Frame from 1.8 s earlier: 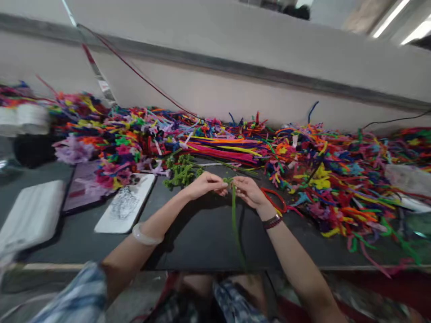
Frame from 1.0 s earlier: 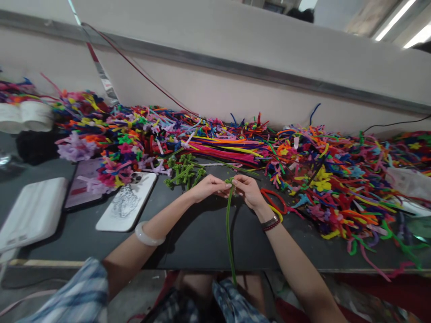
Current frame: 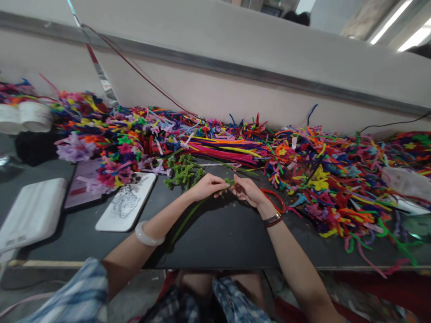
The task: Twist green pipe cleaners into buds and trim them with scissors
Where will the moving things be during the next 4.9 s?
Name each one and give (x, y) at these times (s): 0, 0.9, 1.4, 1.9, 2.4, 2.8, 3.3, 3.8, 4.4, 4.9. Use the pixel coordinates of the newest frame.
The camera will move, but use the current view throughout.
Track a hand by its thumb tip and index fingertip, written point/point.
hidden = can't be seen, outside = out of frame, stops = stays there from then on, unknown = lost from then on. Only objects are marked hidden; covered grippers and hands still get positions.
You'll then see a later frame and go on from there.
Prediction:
long green pipe cleaner strands with bud: (196, 207) (229, 190) (189, 203) (229, 186) (195, 203) (228, 184) (228, 185) (195, 209) (218, 218) (239, 219)
left hand: (230, 186)/(225, 194) (226, 192)/(228, 197) (225, 183)/(225, 190) (226, 187)/(228, 191) (226, 182)/(225, 190) (226, 186)/(226, 190) (226, 188)/(227, 192) (228, 180)/(227, 187) (228, 179)/(229, 178) (226, 177)/(223, 179)
right hand: (234, 176)/(233, 189) (231, 193)/(233, 195) (228, 186)/(224, 187) (230, 183)/(232, 191) (227, 182)/(228, 185) (228, 181)/(231, 189) (229, 186)/(231, 188) (230, 181)/(229, 182) (232, 179)/(232, 179) (228, 184)/(228, 182)

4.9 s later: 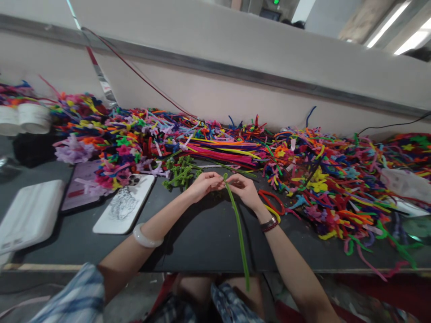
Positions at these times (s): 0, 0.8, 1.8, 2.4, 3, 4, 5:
long green pipe cleaner strands with bud: (238, 221) (268, 180) (253, 159) (265, 168) (272, 195) (245, 215) (231, 214)
left hand: (225, 178)/(222, 181) (227, 181)/(227, 183) (227, 184)/(225, 190) (229, 190)/(225, 196) (229, 189)/(225, 195) (228, 188)/(231, 191) (229, 188)/(227, 194)
right hand: (227, 186)/(227, 183) (230, 180)/(229, 179) (230, 183)/(231, 184) (236, 179)/(235, 191) (236, 184)/(239, 190) (234, 183)/(231, 182) (231, 182)/(230, 182)

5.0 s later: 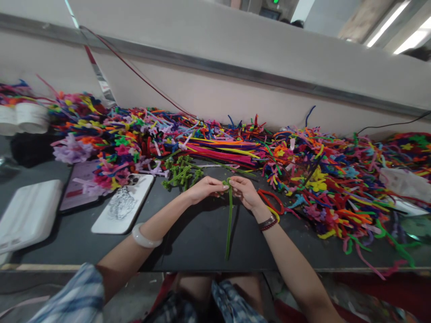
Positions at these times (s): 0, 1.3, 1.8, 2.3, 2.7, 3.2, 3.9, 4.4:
long green pipe cleaner strands with bud: (230, 214) (227, 187) (228, 192) (222, 186) (224, 181) (226, 185) stops
right hand: (230, 181)/(229, 182) (229, 183)/(230, 193) (229, 193)/(232, 197) (225, 190)/(223, 191) (227, 181)/(226, 184) (226, 184)/(227, 189) (226, 182)/(233, 192) (226, 185)/(227, 190)

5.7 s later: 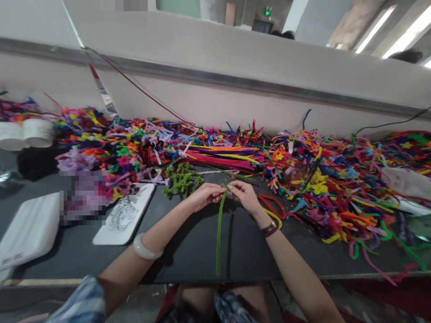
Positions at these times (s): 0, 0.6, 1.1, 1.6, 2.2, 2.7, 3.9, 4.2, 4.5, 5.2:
long green pipe cleaner strands with bud: (220, 224) (244, 204) (242, 171) (232, 170) (227, 169) (227, 167) (238, 164) (228, 166) (230, 166) (246, 172)
left hand: (226, 191)/(221, 196) (223, 183)/(222, 183) (225, 185)/(226, 189) (225, 188)/(225, 189) (225, 185)/(223, 189) (225, 185)/(224, 188) (228, 186)/(226, 197) (224, 183)/(219, 192) (223, 181)/(218, 190) (226, 189)/(227, 189)

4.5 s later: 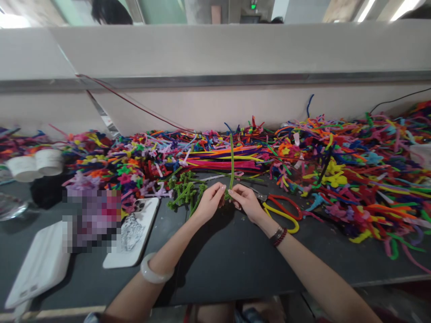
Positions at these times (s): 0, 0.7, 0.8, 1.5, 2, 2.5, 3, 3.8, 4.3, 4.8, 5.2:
long green pipe cleaner strands with bud: (232, 169) (251, 173) (252, 175) (264, 194) (261, 210) (245, 216) (236, 220) (222, 216) (221, 219) (217, 223) (234, 204)
left hand: (227, 186)/(223, 196) (232, 194)/(233, 194) (230, 193)/(232, 193) (229, 192)/(230, 192) (230, 195)/(229, 194) (232, 199)/(227, 201) (234, 199)/(230, 200) (234, 198)/(232, 199) (234, 201)/(231, 202) (235, 207)/(230, 211) (231, 207)/(236, 209)
right hand: (229, 191)/(232, 196) (234, 189)/(234, 190) (233, 189)/(233, 189) (240, 194)/(238, 195) (239, 194)/(241, 195) (235, 191)/(234, 191) (232, 192)/(235, 192) (234, 187)/(237, 194) (233, 189)/(237, 199) (232, 196)/(238, 206) (234, 202)/(242, 209)

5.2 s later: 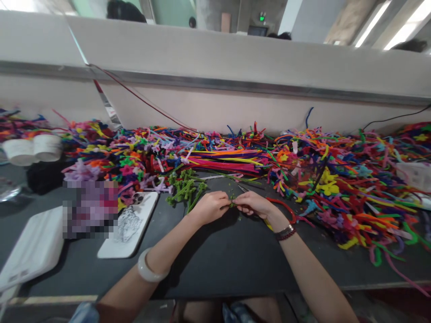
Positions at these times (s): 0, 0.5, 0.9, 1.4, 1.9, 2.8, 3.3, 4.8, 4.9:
long green pipe cleaner strands with bud: (232, 204) (233, 208) (234, 209) (235, 206) (234, 201) (232, 208) (214, 220) (239, 225) (243, 221)
left hand: (229, 207)/(233, 209) (231, 211)/(232, 215) (236, 215)/(231, 217) (231, 207)/(232, 210) (232, 204)/(230, 206) (229, 211)/(229, 215) (232, 205)/(228, 212) stops
right hand: (233, 202)/(240, 209) (238, 208)/(238, 213) (242, 213)/(237, 215) (236, 205)/(239, 211) (235, 202)/(236, 205) (232, 205)/(235, 212) (232, 205)/(233, 207) (232, 216)/(230, 209) (232, 214)/(230, 210)

